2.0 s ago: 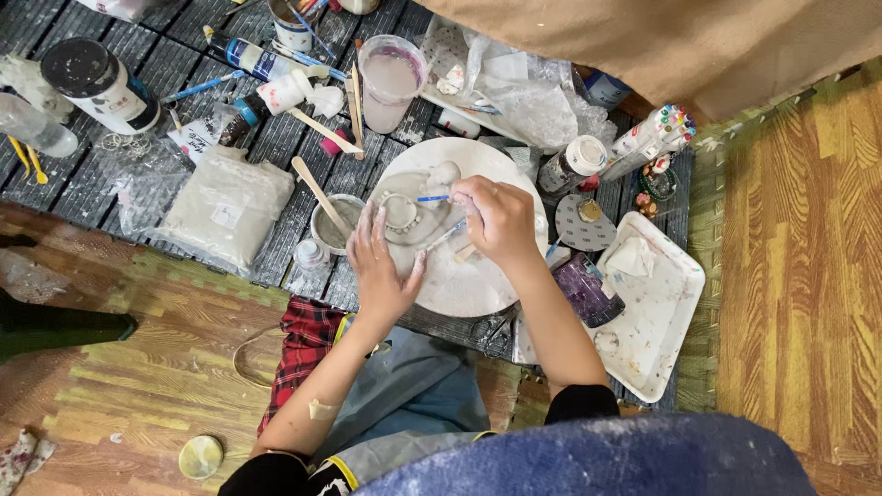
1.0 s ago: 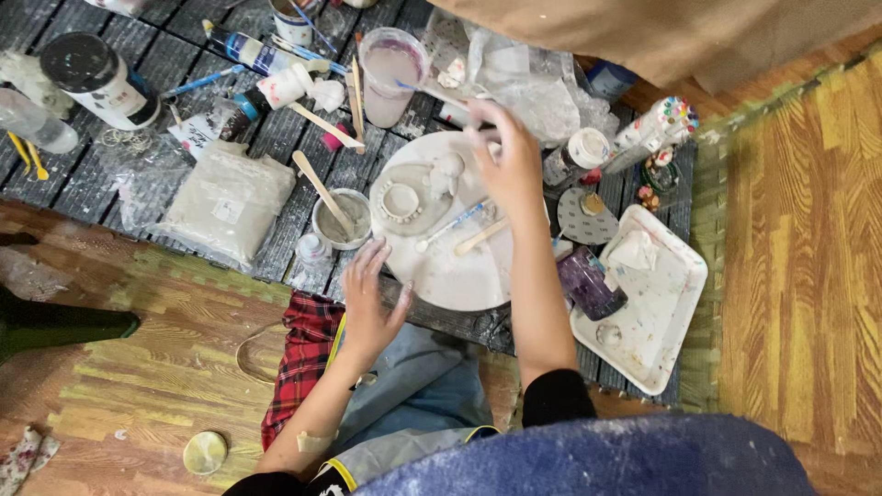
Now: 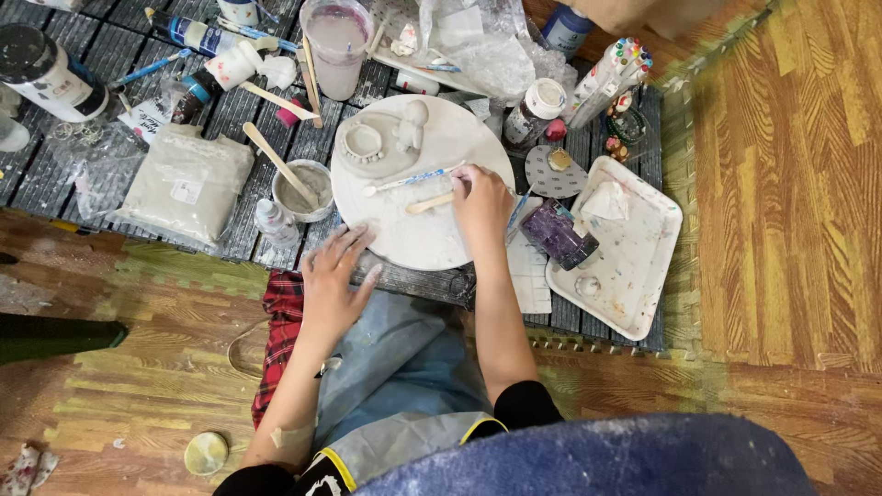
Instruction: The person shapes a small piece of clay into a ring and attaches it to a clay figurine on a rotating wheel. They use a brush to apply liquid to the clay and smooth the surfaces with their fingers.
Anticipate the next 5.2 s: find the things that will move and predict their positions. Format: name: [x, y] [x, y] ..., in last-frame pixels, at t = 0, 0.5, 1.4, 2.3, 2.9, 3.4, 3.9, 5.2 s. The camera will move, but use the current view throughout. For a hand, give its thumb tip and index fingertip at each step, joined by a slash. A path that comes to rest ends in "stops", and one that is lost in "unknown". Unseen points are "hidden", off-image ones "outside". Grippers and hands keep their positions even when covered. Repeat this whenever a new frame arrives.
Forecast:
clay figurine with ring on oval base: [382, 141] [385, 143] [386, 143] [467, 213] stops
left hand: [378, 272]/[370, 238] [389, 166]/[368, 154] [392, 176]/[365, 153] [398, 266]/[384, 239] [446, 316]/[448, 292] [417, 310]/[417, 280] [384, 281]/[359, 240] [375, 259]/[362, 231]
right hand: [457, 180]/[457, 176] [452, 184]/[453, 179] [454, 185]/[455, 178] [452, 178]/[455, 175] [482, 172]/[481, 155] [480, 197]/[487, 192] [455, 223]/[455, 216] [409, 260]/[409, 248]

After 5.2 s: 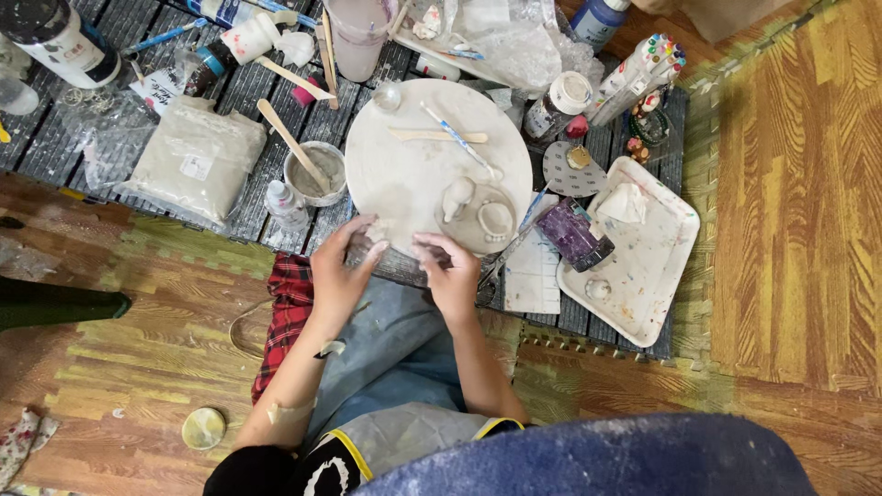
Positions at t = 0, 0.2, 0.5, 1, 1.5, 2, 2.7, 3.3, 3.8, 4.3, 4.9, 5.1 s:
small gray clay lump: [380, 230] [400, 225] [452, 226] stops
tiny rolled clay piece: [418, 247] [427, 244] [443, 242] [422, 243] [399, 245] [374, 247] [343, 249] [341, 235] [335, 244] [355, 247] [506, 248] [512, 232]
left hand: [384, 247]/[371, 217] [405, 243]/[398, 209] [409, 266]/[401, 228] [314, 211]/[359, 189] [304, 213]/[361, 192] [338, 205]/[374, 195] [290, 191]/[349, 163] [292, 187]/[332, 161] [276, 189]/[326, 161] [288, 199]/[352, 173] [395, 253]/[401, 234] [399, 251]/[404, 235]
right hand: [418, 248]/[419, 237] [435, 248]/[434, 240] [446, 244]/[450, 238] [363, 288]/[359, 261] [370, 272]/[364, 254] [377, 249]/[390, 241] [348, 275]/[344, 246] [357, 256]/[341, 233] [348, 261]/[336, 240] [359, 253]/[362, 242] [520, 253]/[520, 247] [514, 239]/[517, 234]

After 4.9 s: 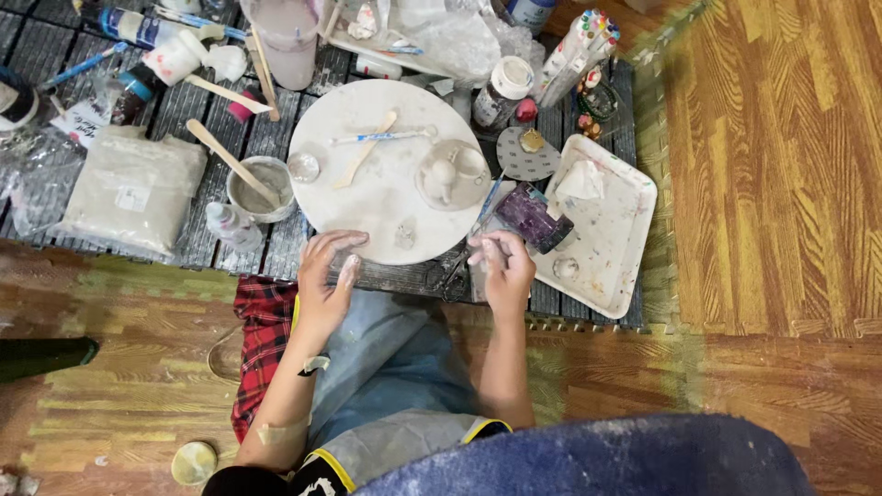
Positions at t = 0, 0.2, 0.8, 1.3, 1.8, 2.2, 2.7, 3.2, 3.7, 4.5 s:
small gray clay lump: [405, 236] [405, 236] [405, 236] [405, 236] [405, 236] [405, 236] [405, 236] [405, 236] [389, 228] [383, 236]
tiny rolled clay piece: [471, 240] [477, 223] [486, 183] [482, 188] [476, 191] [479, 192] [481, 193] [481, 193] hidden hidden
left hand: [357, 260]/[361, 240] [361, 257]/[364, 240] [352, 245]/[357, 233] [356, 243]/[359, 232] [354, 242]/[359, 233] [353, 242]/[358, 231] [352, 241]/[356, 232] [351, 242]/[356, 231] [378, 249]/[372, 227] [380, 247]/[378, 230]
right hand: [486, 243]/[486, 238] [480, 230]/[482, 225] [491, 195]/[493, 184] [485, 198]/[506, 173] [481, 210]/[478, 194] [485, 209]/[483, 194] [492, 210]/[490, 191] [491, 218]/[484, 204] [403, 236]/[394, 219] [392, 239]/[399, 230]

